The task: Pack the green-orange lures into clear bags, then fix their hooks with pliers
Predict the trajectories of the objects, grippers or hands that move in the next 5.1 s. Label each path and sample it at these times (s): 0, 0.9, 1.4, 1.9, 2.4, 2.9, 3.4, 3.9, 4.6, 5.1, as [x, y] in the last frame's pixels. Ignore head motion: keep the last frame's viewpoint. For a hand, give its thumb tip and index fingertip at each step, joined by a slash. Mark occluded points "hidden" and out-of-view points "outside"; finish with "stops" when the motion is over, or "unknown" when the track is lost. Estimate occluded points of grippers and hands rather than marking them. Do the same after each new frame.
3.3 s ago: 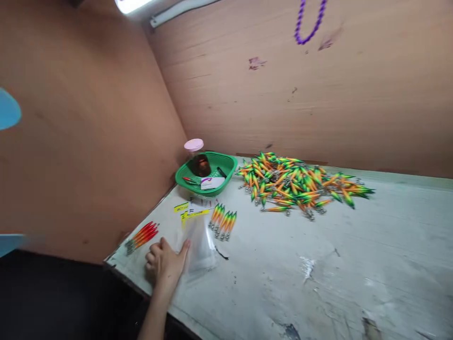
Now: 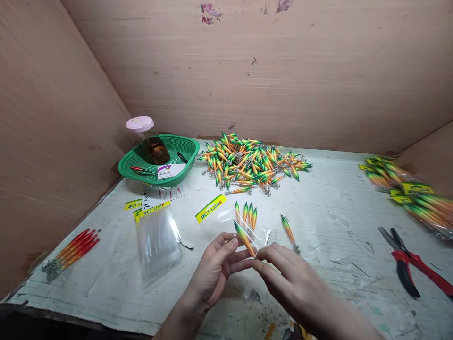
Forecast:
clear bag with yellow header: [228, 230] [231, 243] [220, 242] [236, 247] [239, 246] [220, 247] [225, 245] [229, 246] [229, 251] [219, 252]
green-orange lure: [244, 238] [232, 253] [217, 244] [230, 249] [233, 252] [218, 248] [222, 248] [224, 248] [221, 255] [213, 253]
green-orange lure: [289, 231] [289, 231] [293, 230] [270, 286] [241, 244] [221, 243] [226, 243] [229, 244] [225, 250] [217, 248]
green-orange lure: [255, 219] [255, 219] [255, 219] [255, 219] [255, 219] [254, 218] [266, 219] [270, 271] [229, 244] [220, 242]
green-orange lure: [251, 215] [251, 215] [251, 215] [251, 215] [251, 215] [251, 215] [251, 215] [251, 215] [251, 215] [275, 248]
left hand: [239, 236]/[239, 237] [230, 238]/[245, 226] [218, 229]/[229, 219] [232, 231]/[246, 226] [238, 238]/[254, 235] [222, 232]/[232, 224] [226, 233]/[236, 226] [229, 234]/[241, 227] [226, 239]/[236, 231] [220, 235]/[225, 229]
right hand: [268, 270]/[252, 269] [267, 270]/[260, 260] [302, 251]/[293, 246] [292, 331]/[281, 330] [282, 292]/[263, 274] [255, 237]/[252, 235] [276, 239]/[268, 234] [292, 301]/[279, 299] [276, 242]/[271, 236] [304, 284]/[289, 268]

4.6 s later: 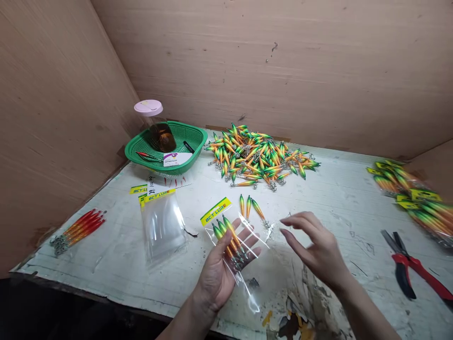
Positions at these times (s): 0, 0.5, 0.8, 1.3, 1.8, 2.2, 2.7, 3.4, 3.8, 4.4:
clear bag with yellow header: [232, 242] [222, 242] [229, 242] [227, 244] [226, 243] [213, 241] [217, 241] [223, 241] [225, 239] [229, 239]
green-orange lure: [225, 245] [217, 242] [221, 243] [221, 245] [221, 248] [207, 245] [211, 244] [217, 244] [218, 244] [222, 247]
green-orange lure: [229, 240] [221, 237] [226, 238] [226, 240] [226, 243] [210, 240] [214, 239] [220, 240] [221, 239] [226, 242]
green-orange lure: [234, 234] [225, 232] [231, 233] [230, 236] [230, 238] [214, 235] [217, 233] [223, 234] [225, 234] [230, 236]
green-orange lure: [258, 211] [284, 241] [257, 253] [242, 235] [237, 232] [219, 229] [221, 227] [227, 228] [229, 228] [234, 232]
green-orange lure: [248, 207] [248, 207] [248, 207] [248, 207] [248, 207] [248, 206] [284, 214] [284, 209] [264, 260] [243, 232]
green-orange lure: [242, 206] [242, 206] [242, 206] [242, 206] [242, 206] [242, 206] [273, 215] [267, 217] stops
left hand: [231, 230]/[240, 222] [225, 226]/[230, 220] [231, 228]/[238, 222] [232, 230]/[238, 223] [234, 235]/[243, 227] [217, 228]/[225, 221] [222, 227]/[224, 220] [227, 230]/[230, 222] [230, 230]/[234, 223] [237, 233]/[241, 228]
right hand: [281, 235]/[277, 230] [309, 277]/[296, 261] [278, 278]/[268, 272] [264, 260]/[254, 246] [269, 257]/[261, 261] [253, 223]/[248, 223] [290, 240]/[281, 234] [286, 229]/[282, 228] [290, 295]/[279, 296] [273, 260]/[263, 256]

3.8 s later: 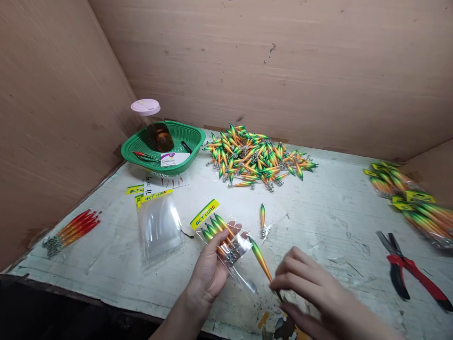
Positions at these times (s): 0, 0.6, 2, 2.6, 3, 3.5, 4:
clear bag with yellow header: [222, 240] [227, 240] [235, 237] [234, 236] [234, 240] [234, 241] [238, 245]
green-orange lure: [215, 245] [219, 247] [226, 238] [226, 238] [225, 241] [225, 242] [228, 247]
green-orange lure: [219, 240] [223, 243] [231, 238] [231, 237] [230, 240] [230, 241] [233, 246]
green-orange lure: [223, 234] [228, 237] [235, 237] [235, 237] [235, 240] [234, 241] [237, 247]
green-orange lure: [226, 229] [232, 232] [240, 236] [240, 236] [240, 239] [239, 240] [242, 247]
green-orange lure: [261, 261] [241, 233] [245, 235] [245, 235] [245, 237] [244, 240] [247, 246]
left hand: [228, 231]/[232, 224] [234, 234]/[239, 228] [234, 269]/[212, 238] [237, 268]/[212, 236] [218, 267]/[212, 236] [226, 272]/[232, 280] [222, 269]/[225, 277]
right hand: [286, 297]/[275, 298] [270, 261]/[260, 258] [226, 289]/[229, 292] [242, 279]/[246, 291] [343, 255]/[338, 250] [259, 278]/[252, 281] [256, 267]/[253, 276]

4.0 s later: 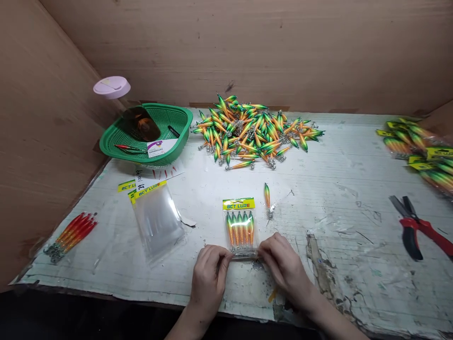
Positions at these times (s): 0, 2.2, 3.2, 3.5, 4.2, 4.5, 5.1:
green-orange lure: hidden hidden hidden [246, 169] [255, 189] [245, 207] [256, 227]
green-orange lure: hidden hidden hidden hidden [307, 129] [301, 196] [283, 197]
left hand: [226, 255]/[230, 262] [148, 210]/[138, 211] [248, 156]/[245, 151] [251, 159]/[246, 158] [261, 184]/[249, 170] [248, 205]/[236, 198] [256, 226]/[246, 221]
right hand: [261, 249]/[259, 258] [298, 207]/[296, 201] [267, 150]/[266, 143] [259, 153]/[257, 146] [290, 138]/[287, 131] [291, 178]/[284, 173] [283, 182]/[283, 180]

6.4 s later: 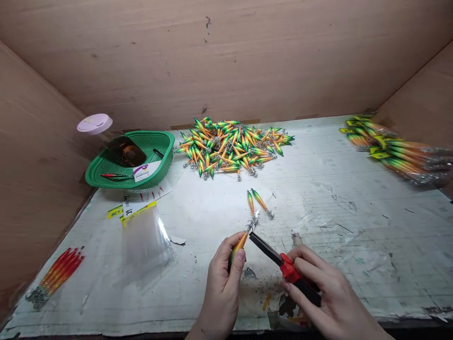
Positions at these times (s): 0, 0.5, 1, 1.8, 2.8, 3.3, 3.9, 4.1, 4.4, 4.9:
green-orange lure: [239, 246] [242, 244] [241, 244] [241, 242] [243, 211] [244, 201] stops
green-orange lure: [260, 201] [260, 201] [260, 201] [260, 201] [272, 197] [267, 236] [266, 239] [264, 238] [264, 233] [256, 229]
red and black pliers: [288, 268] [291, 268] [291, 266] [296, 267] [337, 232] [324, 254] [326, 262] [324, 262] [324, 255] [323, 250]
left hand: [245, 248]/[247, 234] [244, 253]/[247, 231] [240, 255]/[248, 231] [236, 246]/[243, 234] [272, 198]/[273, 200] [270, 226]/[275, 235] [267, 236]/[275, 240] [266, 237]/[273, 242] [266, 233]/[270, 242] [258, 230]/[265, 236]
right hand: [285, 279]/[289, 291] [290, 278]/[293, 291] [291, 275]/[295, 290] [291, 278]/[297, 289] [323, 242]/[322, 240] [311, 265]/[312, 277] [315, 271]/[317, 284] [314, 271]/[315, 283] [313, 264]/[315, 275] [305, 258]/[314, 269]

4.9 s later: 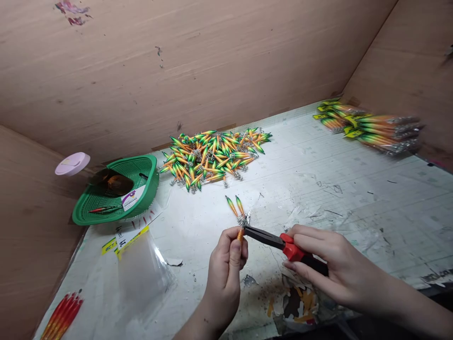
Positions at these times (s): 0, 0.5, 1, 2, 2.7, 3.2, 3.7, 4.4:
green-orange lure: [240, 237] [239, 239] [232, 242] [236, 245] [222, 226] [225, 211] stops
red and black pliers: [292, 249] [288, 251] [284, 252] [288, 254] [329, 199] [336, 200] [342, 202] [341, 201]
left hand: [238, 238]/[249, 242] [238, 247]/[250, 238] [227, 247]/[239, 245] [234, 254]/[246, 247] [221, 224]/[228, 225] [217, 181]/[221, 176] [219, 169]/[216, 161] [184, 160]/[185, 159]
right hand: [289, 257]/[298, 266] [290, 258]/[297, 270] [285, 261]/[293, 273] [288, 261]/[296, 273] [328, 213]/[321, 205] unknown

